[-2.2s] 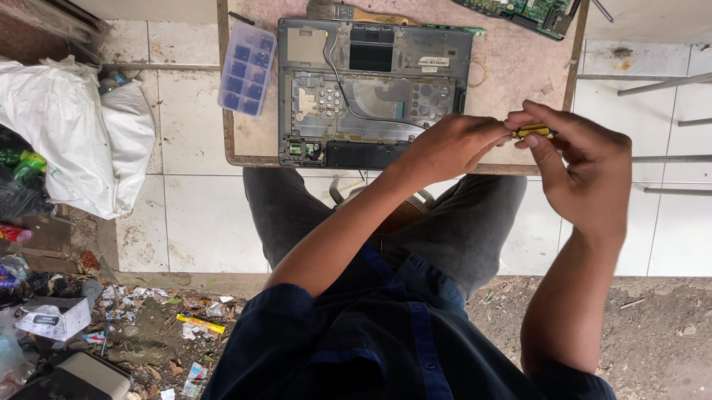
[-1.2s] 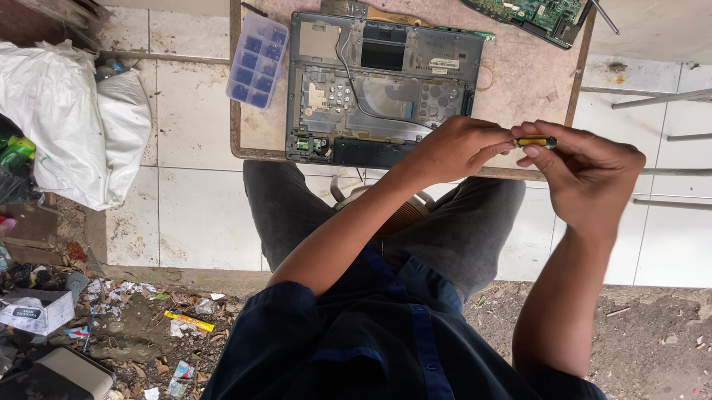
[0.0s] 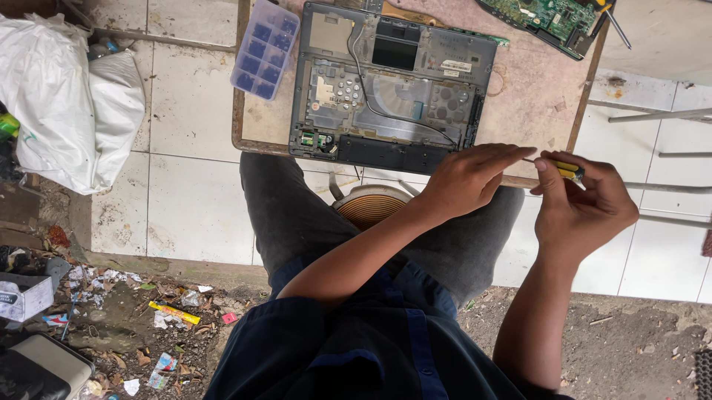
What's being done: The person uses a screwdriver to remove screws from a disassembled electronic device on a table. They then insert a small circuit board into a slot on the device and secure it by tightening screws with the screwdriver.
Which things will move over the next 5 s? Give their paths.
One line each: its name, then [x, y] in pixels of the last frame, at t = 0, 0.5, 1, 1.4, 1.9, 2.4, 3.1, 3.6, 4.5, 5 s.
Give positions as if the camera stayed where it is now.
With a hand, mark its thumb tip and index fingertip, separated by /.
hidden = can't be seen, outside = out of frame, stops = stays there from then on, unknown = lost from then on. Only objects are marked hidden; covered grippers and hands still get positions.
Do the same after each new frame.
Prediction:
yellow and black screwdriver: [556, 168] [628, 185] [550, 149] [505, 123] stops
narrow green circuit board: [481, 34] [481, 34] [481, 34] [481, 34] [481, 34] [509, 39] [560, 48] [499, 109] [493, 116] [489, 123]
left hand: [498, 165]/[533, 151] [463, 190]/[477, 181] [471, 162]/[474, 147] [474, 150]/[498, 118] [487, 41]/[477, 34] [498, 43]/[507, 51] [547, 45]/[541, 50] [483, 129]/[496, 129] [461, 105]/[469, 106] [462, 102]/[468, 103]
right hand: [540, 154]/[558, 154] [659, 186]/[659, 179] [528, 138]/[534, 127] [499, 119]/[500, 111] [506, 124]/[504, 114] [504, 127]/[505, 115] [504, 127]/[507, 114] [504, 122]/[506, 117] [493, 129]/[500, 125] [487, 119]/[487, 122]

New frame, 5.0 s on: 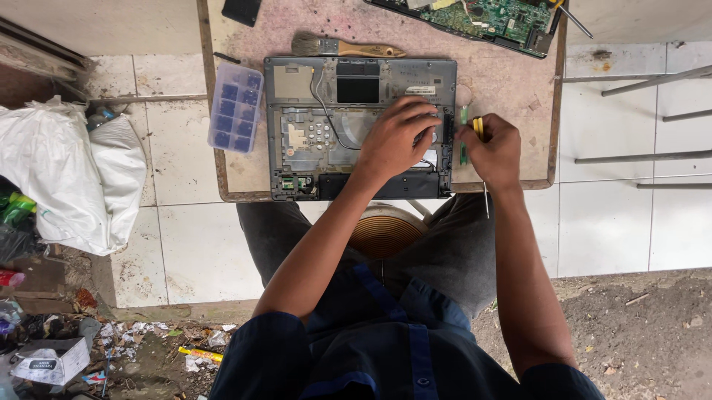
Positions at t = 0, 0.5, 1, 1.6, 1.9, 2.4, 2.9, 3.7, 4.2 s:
yellow and black screwdriver: [479, 130] [503, 144] [490, 145] [485, 157] [487, 156] [483, 154] [506, 146] [482, 139] [475, 137]
narrow green circuit board: [464, 136] [484, 124] [468, 118] [453, 136] [451, 138] [450, 137] [478, 122] [452, 141] [450, 140]
right hand: [463, 130]/[463, 134] [490, 120]/[492, 118] [465, 134]/[475, 121] [457, 147]/[459, 139] [455, 147]/[457, 138] [451, 146]/[454, 135] [481, 129]/[479, 130] [453, 130]/[456, 124] [450, 128]/[453, 125]

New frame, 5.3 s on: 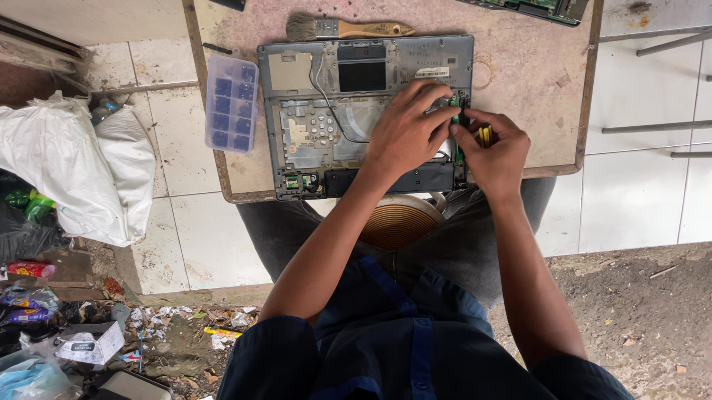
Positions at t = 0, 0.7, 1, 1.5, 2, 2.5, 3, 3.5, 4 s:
yellow and black screwdriver: [485, 138] [493, 136] [488, 138] [490, 131] [490, 131] [491, 129] [484, 132] [488, 129] [502, 133]
left hand: [448, 115]/[454, 113] [446, 120]/[465, 111] [447, 121]/[467, 109] [447, 120]/[465, 107] [447, 119]/[460, 109] [447, 119]/[461, 109] [447, 122]/[457, 114] [450, 123]/[457, 119] [459, 141]/[461, 123]
right hand: [458, 125]/[466, 112] [473, 120]/[471, 116] [473, 119]/[471, 115] [474, 122]/[475, 111] [474, 122]/[473, 109] [473, 122]/[471, 110] [469, 119]/[468, 104] [456, 129]/[467, 108] [465, 130]/[471, 116]

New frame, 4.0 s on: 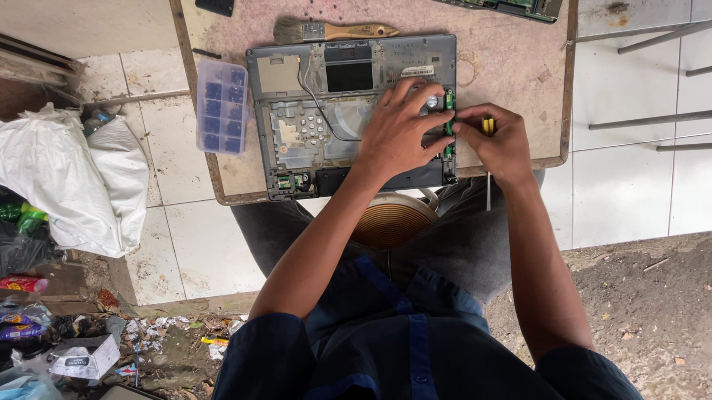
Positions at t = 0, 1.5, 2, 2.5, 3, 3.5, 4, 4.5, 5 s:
yellow and black screwdriver: [488, 129] [476, 137] [485, 135] [480, 137] [485, 139] [477, 136] [478, 131] stops
left hand: [447, 137]/[448, 119] [439, 119]/[446, 110] stops
right hand: [453, 126]/[458, 113] [442, 135]/[456, 123] [445, 140]/[459, 118] [453, 136]/[460, 122] [461, 127]/[458, 126] [444, 129]/[454, 124] [449, 123]/[461, 121] [458, 120]/[455, 114] [458, 125]/[457, 111]

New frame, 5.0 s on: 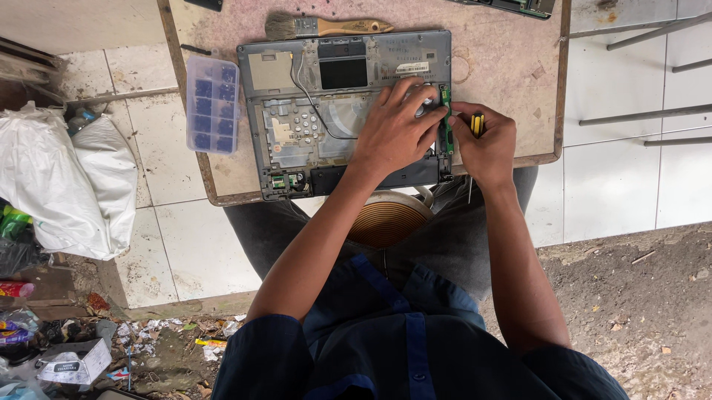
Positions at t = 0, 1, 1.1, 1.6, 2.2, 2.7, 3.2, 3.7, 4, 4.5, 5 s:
yellow and black screwdriver: [476, 128] [474, 128] [473, 131] [483, 130] [477, 132] [471, 116] [470, 103] [473, 107] [473, 109] [473, 109] [482, 137]
left hand: [436, 118]/[441, 116] [436, 118]/[439, 115] [437, 119]/[442, 112] [432, 120]/[446, 116] [428, 113]/[446, 93] [428, 105]/[437, 97] [426, 110]/[433, 102] [425, 109]/[434, 102] [425, 109]/[434, 101] [435, 114]/[439, 104] [443, 115]/[441, 107]
right hand: [454, 121]/[452, 107] [451, 122]/[454, 115] [454, 123]/[451, 118] [451, 122]/[453, 117] [452, 124]/[453, 108] [445, 109]/[452, 105] [452, 99]/[453, 96] [452, 96]/[451, 97] [451, 97]/[450, 97] [451, 99]/[453, 95] [445, 133]/[451, 121]

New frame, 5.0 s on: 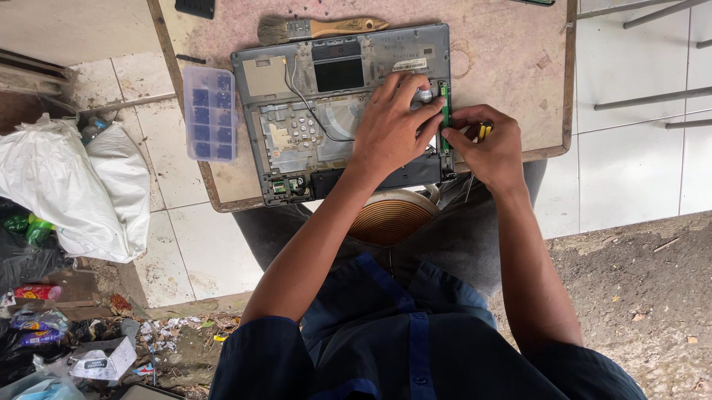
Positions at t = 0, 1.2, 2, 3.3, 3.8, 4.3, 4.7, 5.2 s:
yellow and black screwdriver: [484, 133] [480, 142] [462, 159] [490, 127] [587, 114] [641, 94] [433, 18] [400, 6]
right hand: [446, 131]/[451, 118] [450, 135]/[451, 119] [448, 138]/[445, 124] [473, 111]/[465, 102] [580, 99]/[560, 111] [685, 96]/[637, 145] [420, 11]/[420, 6] [386, 2]/outside

